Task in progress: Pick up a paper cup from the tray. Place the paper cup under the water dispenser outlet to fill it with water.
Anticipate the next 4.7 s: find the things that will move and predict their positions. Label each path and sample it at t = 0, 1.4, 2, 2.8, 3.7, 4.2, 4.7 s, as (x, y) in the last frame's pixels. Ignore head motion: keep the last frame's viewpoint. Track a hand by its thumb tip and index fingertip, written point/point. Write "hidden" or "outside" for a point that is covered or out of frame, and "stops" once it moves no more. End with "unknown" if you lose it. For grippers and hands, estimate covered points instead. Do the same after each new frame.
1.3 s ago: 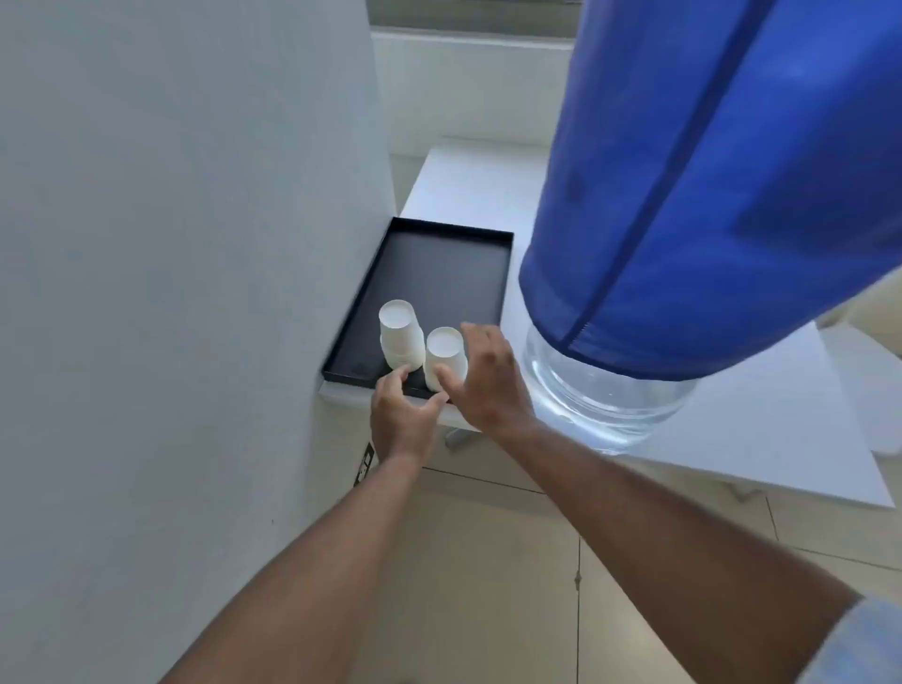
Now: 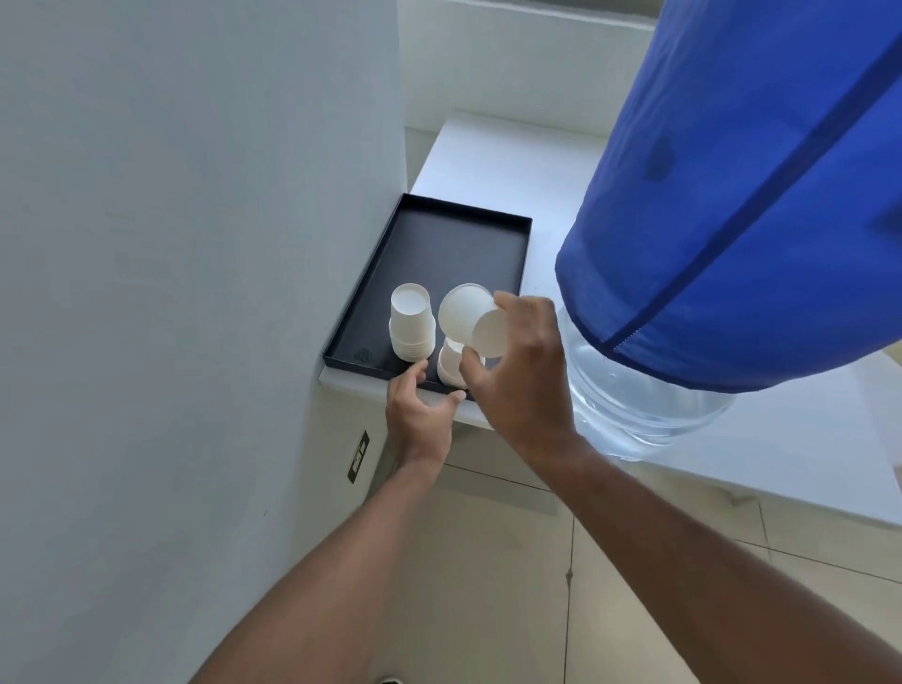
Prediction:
white paper cup: (474, 320) (604, 545) (616, 506) (612, 496) stops
left hand: (460, 394)/(426, 366) (595, 534)/(590, 501) (627, 516)/(630, 472) (646, 491)/(634, 480) (634, 470)/(638, 461) (627, 468)/(630, 467) (628, 469)/(632, 469)
right hand: (475, 351)/(498, 301) (567, 554)/(615, 519) (595, 513)/(624, 502) (589, 503)/(624, 483) stops

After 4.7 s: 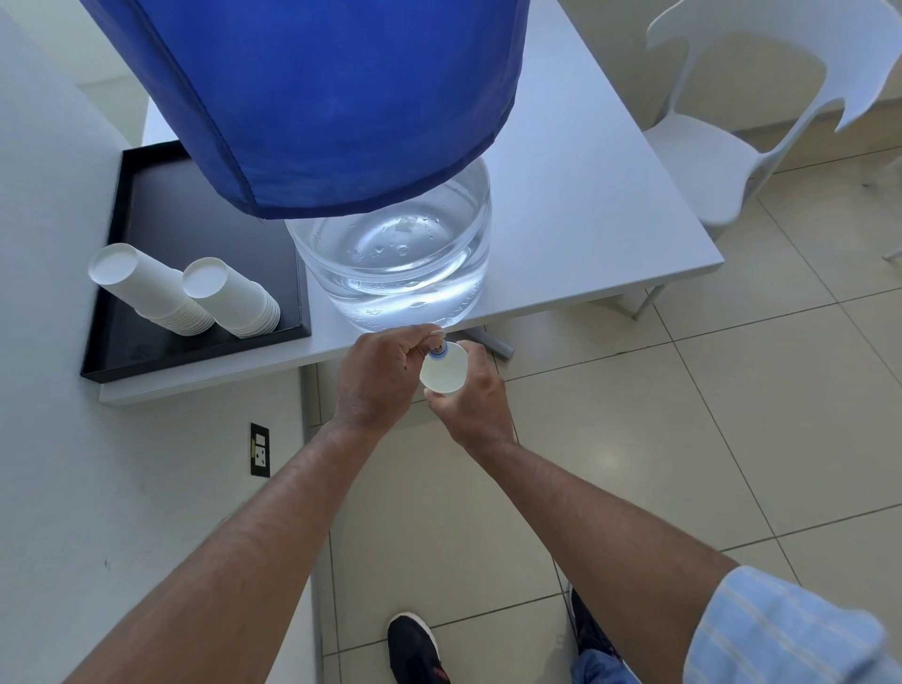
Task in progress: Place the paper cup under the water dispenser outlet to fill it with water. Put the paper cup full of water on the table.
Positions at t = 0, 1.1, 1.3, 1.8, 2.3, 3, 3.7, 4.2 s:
white paper cup: (444, 368) (443, 369) (444, 369) (444, 368) (446, 369) (452, 371) (553, 348) (579, 248)
left hand: (431, 331)/(439, 329) (430, 333)/(438, 329) (431, 333)/(439, 329) (433, 333)/(439, 330) (433, 344)/(439, 336) (433, 358)/(432, 328) (424, 363)/(431, 339) (431, 377)/(439, 340)
right hand: (428, 387)/(452, 350) (426, 388)/(450, 352) (428, 389)/(453, 352) (428, 390)/(453, 352) (426, 386)/(451, 352) (433, 388)/(460, 355) (525, 365)/(565, 330) (550, 267)/(596, 234)

